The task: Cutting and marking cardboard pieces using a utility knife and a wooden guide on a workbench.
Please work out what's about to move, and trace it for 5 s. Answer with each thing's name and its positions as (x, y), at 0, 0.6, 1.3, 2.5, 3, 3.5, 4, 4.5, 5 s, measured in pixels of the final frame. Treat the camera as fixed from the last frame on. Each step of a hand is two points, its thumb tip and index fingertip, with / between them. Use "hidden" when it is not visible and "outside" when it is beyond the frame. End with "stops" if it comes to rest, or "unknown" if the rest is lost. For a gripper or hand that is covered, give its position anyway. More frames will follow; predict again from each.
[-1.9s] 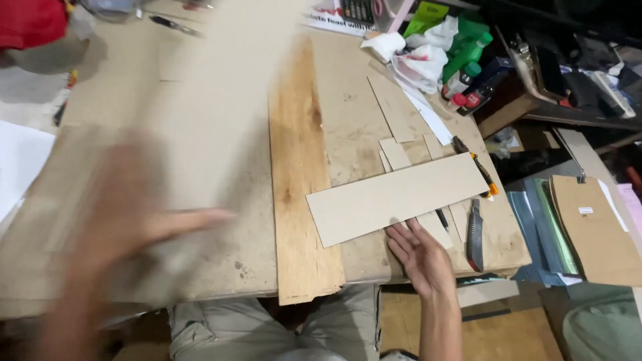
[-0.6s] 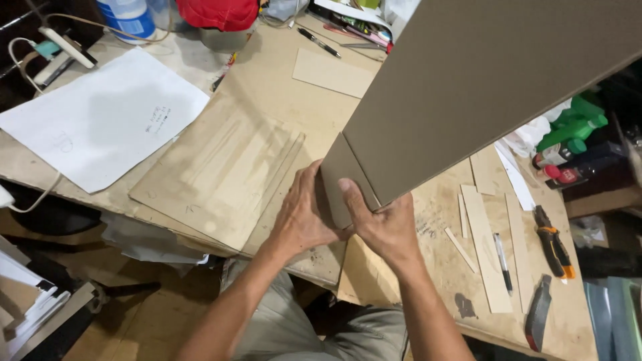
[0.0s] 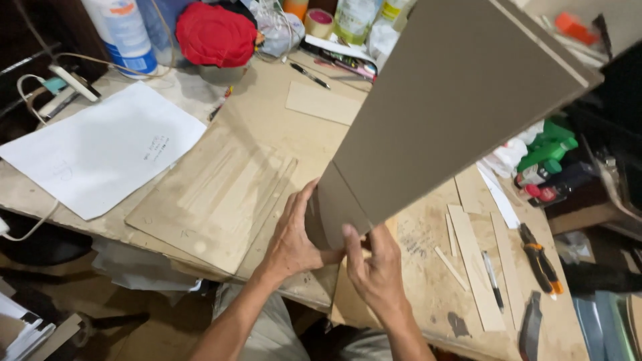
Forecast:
black utility knife: (531, 327) (531, 327) (531, 327) (531, 327) (531, 327) (531, 327) (531, 327) (531, 327) (532, 314)
long beige cardboard strip: (431, 135) (446, 135) (483, 162) (393, 240) (373, 237) (376, 236) (376, 231) (376, 240) (383, 241)
long beige cardboard strip: (427, 132) (442, 132) (481, 159) (423, 241) (412, 239) (414, 235) (412, 230) (429, 239) (432, 242)
left hand: (347, 248)/(315, 178) (347, 252)/(320, 188) (353, 258)/(329, 180) (319, 260)/(351, 224) (287, 258)/(269, 229) (294, 241)/(283, 218) (295, 235)/(279, 228) (362, 248)/(370, 228) (375, 252)/(365, 234)
right hand: (348, 233)/(347, 211) (353, 233)/(362, 246) (363, 233)/(364, 275) (362, 237)/(359, 226) (359, 240)/(356, 224) (359, 240)/(358, 224) (361, 239)/(359, 223) (371, 243)/(366, 227) (527, 325)/(541, 314)

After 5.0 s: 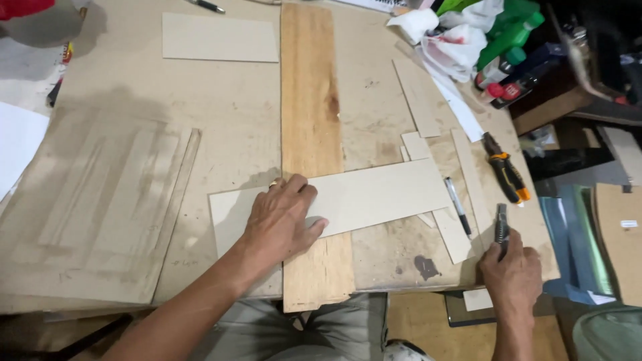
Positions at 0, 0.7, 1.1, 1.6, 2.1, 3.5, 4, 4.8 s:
black utility knife: (502, 233) (376, 234) (348, 203) (343, 203) (353, 245) (342, 202) (351, 233) (358, 215)
long beige cardboard strip: (386, 193) (395, 189) (394, 186) (389, 186) (391, 190) (393, 189) (394, 191) (399, 190)
left hand: (324, 222)/(310, 202) (332, 240)/(323, 205) (330, 238)/(329, 198) (331, 240)/(329, 200) (332, 240)/(327, 200) (331, 241)/(327, 202) stops
right hand: (498, 246)/(510, 231) (371, 249)/(382, 221) (351, 221)/(354, 189) (347, 220)/(347, 189) (358, 267)/(356, 235) (344, 222)/(347, 191) (356, 254)/(353, 221) (359, 237)/(363, 205)

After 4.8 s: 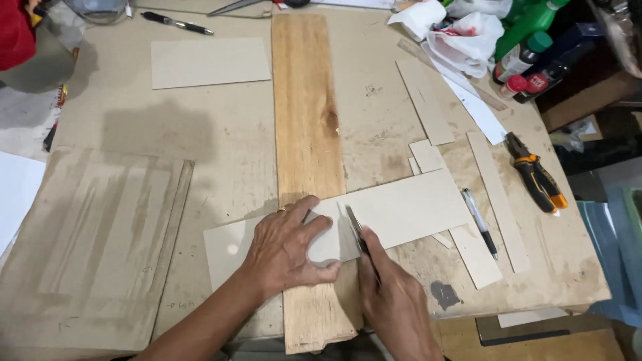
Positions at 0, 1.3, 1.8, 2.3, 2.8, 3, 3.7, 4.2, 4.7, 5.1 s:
black utility knife: (360, 241) (362, 293) (366, 250) (344, 228) (340, 227) (353, 260) (382, 251) (343, 227) (338, 223) (351, 256)
long beige cardboard strip: (339, 229) (338, 229) (338, 231) (335, 230) (334, 229) (337, 228) (335, 230) (274, 249) (272, 249) (269, 253)
long beige cardboard strip: (406, 210) (401, 211) (405, 210) (403, 208) (400, 208) (400, 211) (409, 208) (424, 196) stops
right hand: (362, 266)/(366, 230) (374, 330)/(371, 284) (369, 278)/(369, 240) (348, 251)/(350, 215) (350, 243)/(344, 213) (361, 287)/(355, 252) (393, 274)/(384, 242) (350, 251)/(350, 217) (345, 245)/(343, 212) (359, 287)/(352, 253)

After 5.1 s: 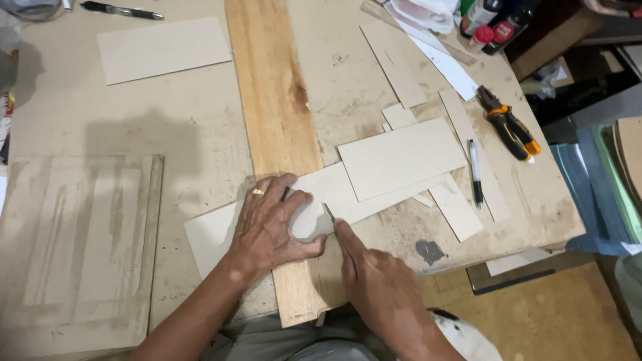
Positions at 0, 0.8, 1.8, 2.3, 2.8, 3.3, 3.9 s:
black utility knife: (336, 227) (353, 224) (320, 199) (353, 266) (367, 275) (424, 237) (426, 205)
long beige cardboard strip: (256, 235) (257, 233) (257, 234) (260, 227) (262, 226) (255, 235) (164, 46)
left hand: (320, 244)/(310, 202) (320, 242)/(309, 204) (322, 243)/(311, 202) (320, 246)/(308, 208) (299, 257)/(291, 204) (266, 280)/(255, 220) (169, 88)/(139, 17)
right hand: (348, 254)/(337, 223) (359, 253)/(358, 215) (330, 218)/(322, 189) (363, 290)/(353, 247) (368, 292)/(376, 262) (425, 252)/(415, 240) (426, 217)/(417, 215)

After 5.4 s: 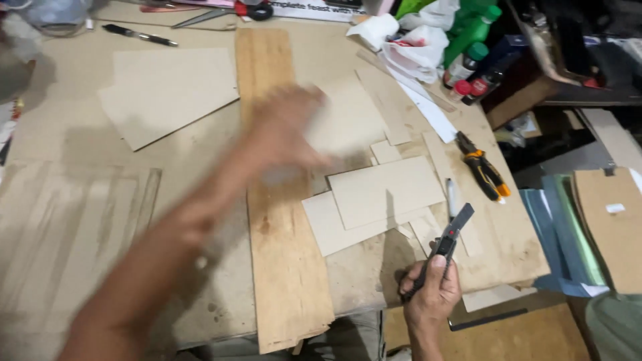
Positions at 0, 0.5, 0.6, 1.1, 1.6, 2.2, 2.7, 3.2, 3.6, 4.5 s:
black utility knife: (444, 247) (440, 246) (438, 244) (380, 216) (386, 229) stops
long beige cardboard strip: (385, 192) (395, 194) (402, 184) (180, 217) (199, 227) (201, 219) (200, 225) (202, 228) (209, 217) (225, 235)
rectangular beige cardboard piece: (356, 221) (356, 221) (353, 216) (181, 220) (195, 230) (188, 224) (189, 229) (193, 230) (200, 219) hidden
left hand: (337, 166)/(322, 96) (378, 246)/(380, 162) (377, 246)/(376, 154) (216, 280)/(140, 223) (228, 279)/(142, 232) (180, 276)/(173, 242) (170, 267)/(162, 239) (179, 264)/(164, 235) (176, 270)/(165, 232) (177, 266)/(153, 210)
right hand: (441, 259)/(432, 249) (442, 260)/(427, 263) (442, 259)/(426, 263) (375, 241)/(388, 216) (194, 318)/(204, 259) (209, 268)/(196, 227) (194, 277)/(187, 267) (187, 285)/(189, 269) (226, 254)/(220, 248) (241, 245)/(248, 252)

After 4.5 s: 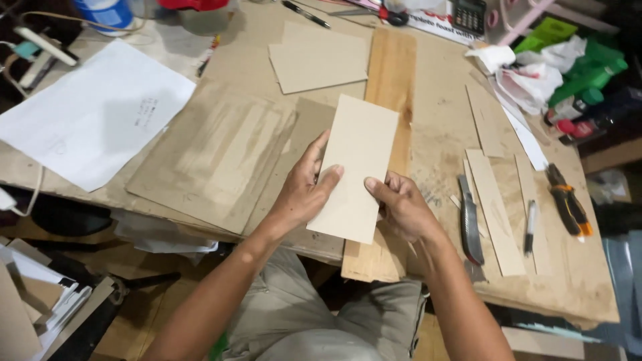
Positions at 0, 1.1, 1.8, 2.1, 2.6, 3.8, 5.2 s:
black utility knife: (469, 222) (469, 222) (469, 222) (469, 222) (469, 222) (469, 222) (429, 220)
long beige cardboard strip: (354, 167) (352, 204) (354, 194) (353, 193) (350, 189) (347, 184) (355, 193)
left hand: (338, 166)/(322, 126) (348, 190)/(355, 179) (354, 179)/(357, 163) (350, 182)/(356, 164) (306, 148)/(310, 142) (373, 194)/(372, 191) (389, 223)/(391, 191)
right hand: (366, 178)/(368, 186) (329, 236)/(345, 246) (326, 259)/(319, 232) (371, 216)/(371, 203) (372, 214)/(367, 201) (369, 206)/(361, 197) (427, 223)/(434, 215)

